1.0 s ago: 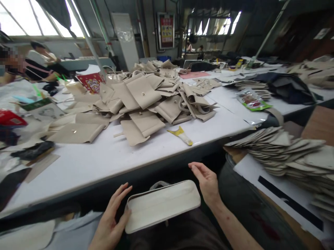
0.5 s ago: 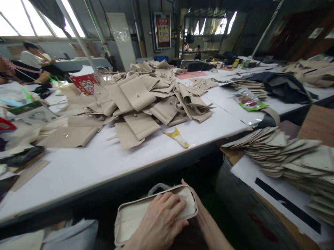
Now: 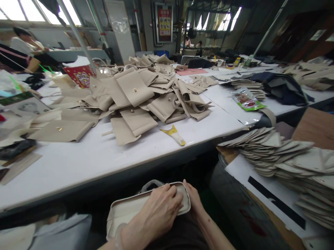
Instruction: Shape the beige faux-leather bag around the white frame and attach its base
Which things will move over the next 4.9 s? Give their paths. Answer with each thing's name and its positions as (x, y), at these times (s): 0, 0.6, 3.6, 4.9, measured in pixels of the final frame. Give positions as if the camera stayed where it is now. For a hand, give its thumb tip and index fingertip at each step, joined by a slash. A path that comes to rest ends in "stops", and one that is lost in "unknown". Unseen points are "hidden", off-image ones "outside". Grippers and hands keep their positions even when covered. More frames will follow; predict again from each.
left hand: (179, 204)/(180, 205) (181, 185)/(182, 189) (162, 203)/(172, 188) (131, 191)/(137, 198)
right hand: (186, 180)/(183, 190) (185, 193)/(182, 200) (157, 163)/(157, 172) (121, 189)/(133, 199)

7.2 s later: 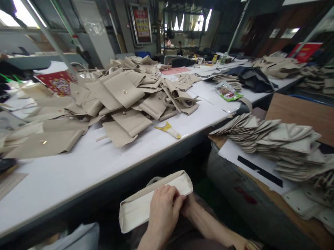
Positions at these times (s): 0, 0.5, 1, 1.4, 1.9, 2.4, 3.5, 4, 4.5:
beige faux-leather bag with white frame: (154, 201) (153, 200) (153, 201) (153, 201) (153, 199) (154, 199) (153, 204) (151, 202) (162, 197)
left hand: (182, 196)/(179, 201) (178, 193)/(178, 200) (178, 192)/(178, 198) (178, 194)/(178, 200) (167, 202)/(168, 209) (154, 212)/(155, 218) unknown

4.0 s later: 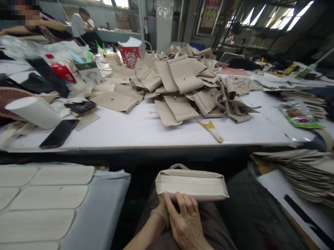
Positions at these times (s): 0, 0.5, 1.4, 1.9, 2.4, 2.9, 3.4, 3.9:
beige faux-leather bag with white frame: (192, 185) (185, 186) (196, 187) (200, 185) (195, 184) (197, 184) (195, 183) (194, 182)
yellow notched scraper: (211, 131) (211, 131) hidden hidden (228, 197) (232, 219) (226, 214) (218, 207)
right hand: (175, 210)/(166, 195) (215, 156)/(212, 148) unknown

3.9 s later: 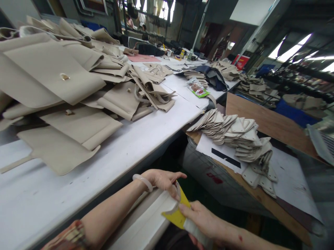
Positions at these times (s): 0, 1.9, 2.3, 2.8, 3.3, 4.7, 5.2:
beige faux-leather bag with white frame: (146, 224) (155, 231) (153, 232) (152, 231) (152, 235) hidden hidden
yellow notched scraper: (182, 215) (169, 176) (187, 186) (180, 179) (180, 182) outside outside
left hand: (180, 206)/(187, 178) (173, 188)/(171, 196) (175, 193)/(168, 179) (175, 189)/(171, 183) (174, 189)/(174, 181) unknown
right hand: (178, 204)/(180, 223) (164, 180)/(166, 185) (187, 187)/(188, 185) (166, 175)/(175, 172) (166, 176)/(174, 175) outside/(78, 249) outside

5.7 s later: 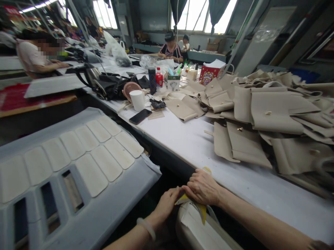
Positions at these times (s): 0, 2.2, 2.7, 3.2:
beige faux-leather bag with white frame: (204, 231) hidden hidden outside
yellow notched scraper: (197, 199) (183, 240) (185, 236) (188, 234)
right hand: (183, 187)/(193, 191) (181, 226)/(166, 225) (184, 220)/(169, 219) (189, 222)/(171, 222)

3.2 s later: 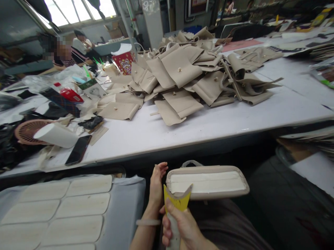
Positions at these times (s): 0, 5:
yellow notched scraper: (176, 205) (227, 125)
left hand: (163, 168)/(169, 167) (313, 76)/(311, 64)

